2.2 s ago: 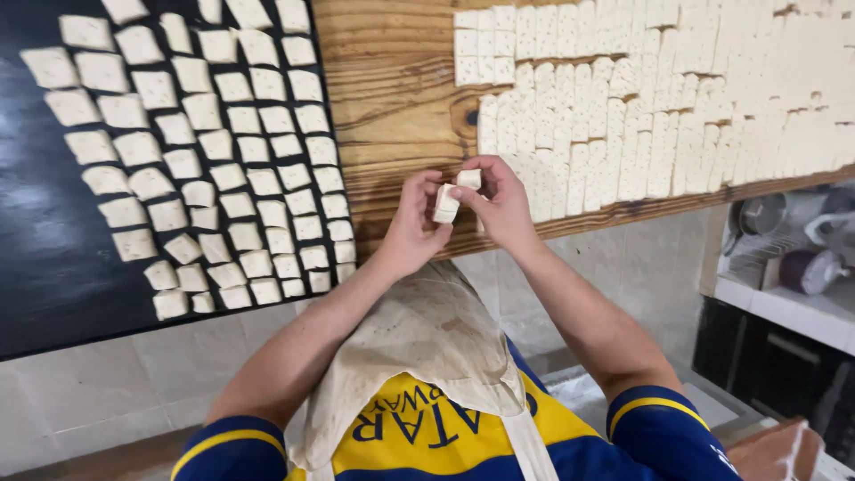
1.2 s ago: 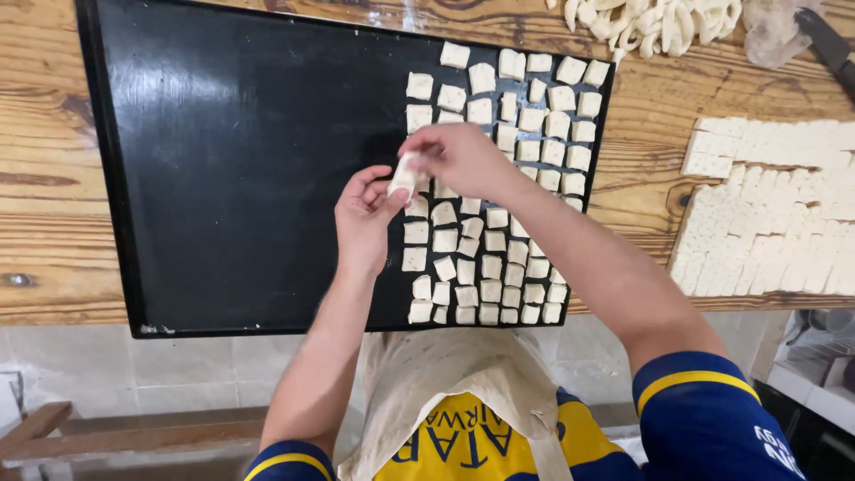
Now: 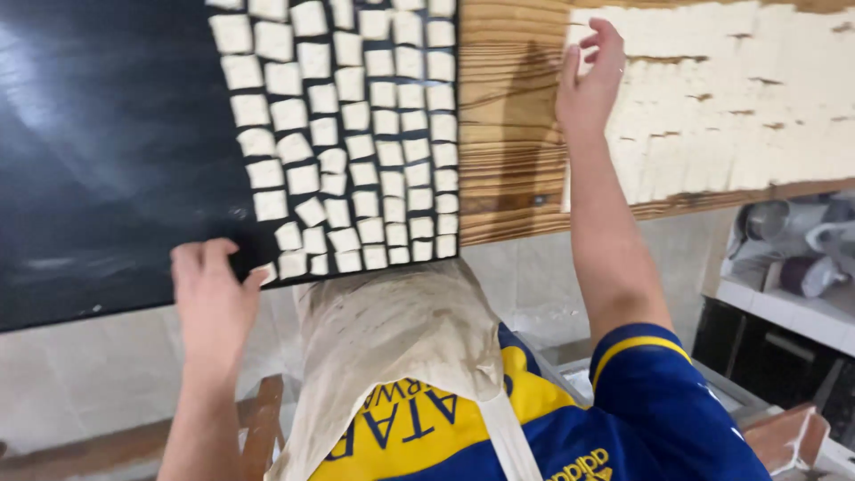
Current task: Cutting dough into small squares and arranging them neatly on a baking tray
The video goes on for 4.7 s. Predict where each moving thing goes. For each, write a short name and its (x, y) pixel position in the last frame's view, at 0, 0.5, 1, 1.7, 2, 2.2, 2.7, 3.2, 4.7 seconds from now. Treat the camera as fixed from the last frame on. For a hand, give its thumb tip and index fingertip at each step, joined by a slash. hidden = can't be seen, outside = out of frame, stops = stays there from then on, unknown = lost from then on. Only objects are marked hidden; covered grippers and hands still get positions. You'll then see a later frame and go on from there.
scored dough strip: (575, 49) (578, 52) (560, 104) (243, 259) (199, 285) (211, 277) (205, 247) (231, 225) (248, 225)
small dough strip: hidden hidden (577, 29) (577, 29) (577, 29) (577, 29) (577, 29) (577, 29) (408, 154)
left hand: (265, 274)/(235, 249) (400, 226)/(378, 209) (555, 141)/(532, 86) (251, 258)/(247, 233) (202, 295)/(193, 272) (216, 283)/(208, 262) (206, 255)/(189, 237) (230, 233)/(209, 224) (420, 173)/(415, 156)
right hand: (572, 51)/(585, 26) (576, 61)/(583, 26) (563, 119)/(557, 95) (290, 213)/(282, 194) (232, 264)/(234, 248) (201, 261)/(199, 245) (208, 230)/(200, 210) (218, 190)/(214, 168) (421, 152)/(424, 139)

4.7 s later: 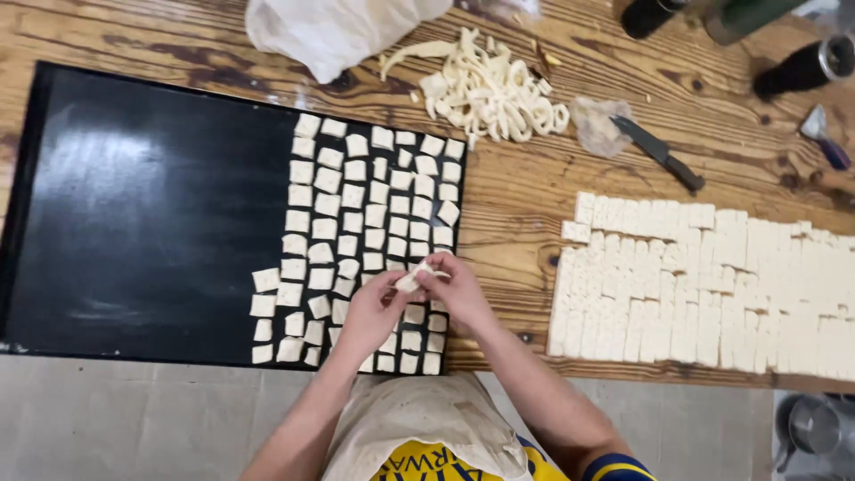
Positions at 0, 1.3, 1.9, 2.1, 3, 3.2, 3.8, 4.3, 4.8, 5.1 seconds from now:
long scored dough strip: (565, 278) (565, 278) (565, 292) (574, 294) (425, 307) (354, 309) (221, 285) (235, 256) (235, 226) (238, 211)
left hand: (411, 290)/(411, 277) (287, 285)/(281, 276) (575, 315)/(558, 271) (568, 319)/(563, 288) (423, 305)/(431, 299) (346, 306)/(360, 301) (207, 292)/(228, 272) (230, 250)/(240, 244) (231, 238)/(238, 218) (232, 214)/(231, 194)
right hand: (417, 275)/(422, 266) (500, 223)/(499, 211) (564, 288)/(569, 266) (577, 295)/(581, 283) (442, 285)/(431, 283) (365, 293)/(360, 280) (253, 200)/(245, 185) (229, 208)/(227, 203) (230, 180)/(228, 174) (247, 151)/(248, 135)

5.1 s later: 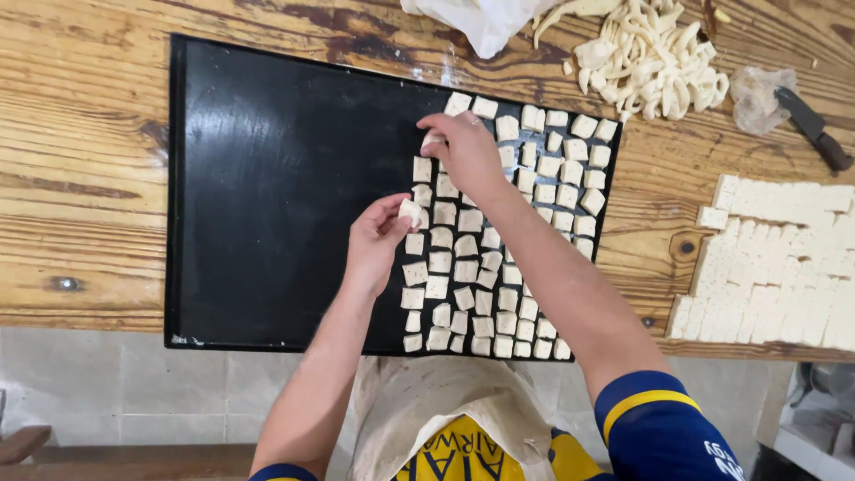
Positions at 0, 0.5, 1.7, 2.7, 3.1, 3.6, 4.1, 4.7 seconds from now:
long scored dough strip: (410, 212) (436, 109) hidden hidden hidden hidden hidden hidden
strip of dough squares: (725, 192) (725, 192) (717, 199) (704, 237) (547, 287) (360, 340) (358, 346) (350, 348)
left hand: (410, 218)/(406, 196) (423, 184)/(395, 145) (616, 276)/(610, 266) (735, 253)/(735, 235) (548, 289)/(553, 277) (373, 350)/(371, 332) (356, 367)/(350, 345) (364, 368)/(340, 343)
right hand: (419, 147)/(420, 128) (427, 110)/(429, 95) (737, 227)/(749, 182) (733, 260)/(734, 237) (598, 338)/(583, 297) (409, 322)/(411, 304) (373, 349)/(373, 330) (367, 329)/(369, 308)

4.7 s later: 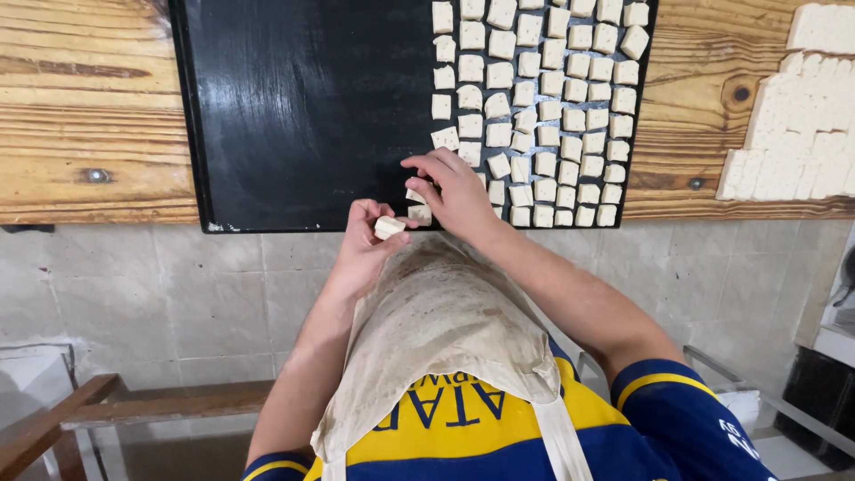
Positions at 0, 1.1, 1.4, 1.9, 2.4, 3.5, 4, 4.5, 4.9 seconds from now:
strip of dough squares: (389, 228) (388, 186) (371, 187) hidden hidden hidden hidden hidden hidden
short scored dough strip: (731, 174) (731, 174) (731, 174) (731, 174) (731, 174) (717, 173) (460, 182) (418, 126) (413, 101)
left hand: (407, 236)/(379, 213) (385, 182)/(399, 175) (378, 186)/(386, 174) (414, 172)/(394, 160) (418, 157)/(398, 138) (736, 183)/(731, 171) (475, 187)/(474, 163) (418, 134)/(408, 116) (413, 94)/(399, 88)
right hand: (406, 186)/(405, 165) (400, 175)/(405, 164) (404, 164)/(412, 152) (416, 144)/(417, 134) (528, 120)/(531, 101) (750, 169)/(751, 153) (494, 115)/(495, 96) (419, 95)/(413, 86) (411, 53)/(410, 43)

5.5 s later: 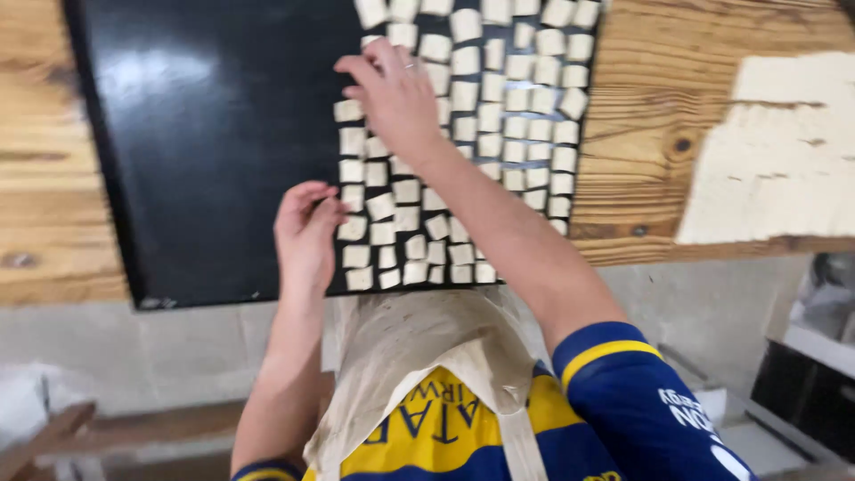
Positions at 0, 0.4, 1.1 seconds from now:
pale dough strip: (696, 184) (707, 181) (731, 172)
left hand: (331, 200)/(319, 189) (405, 222)/(405, 219) (718, 200)/(714, 178)
right hand: (353, 94)/(347, 70) (692, 86)/(704, 64) (743, 182)/(758, 156)

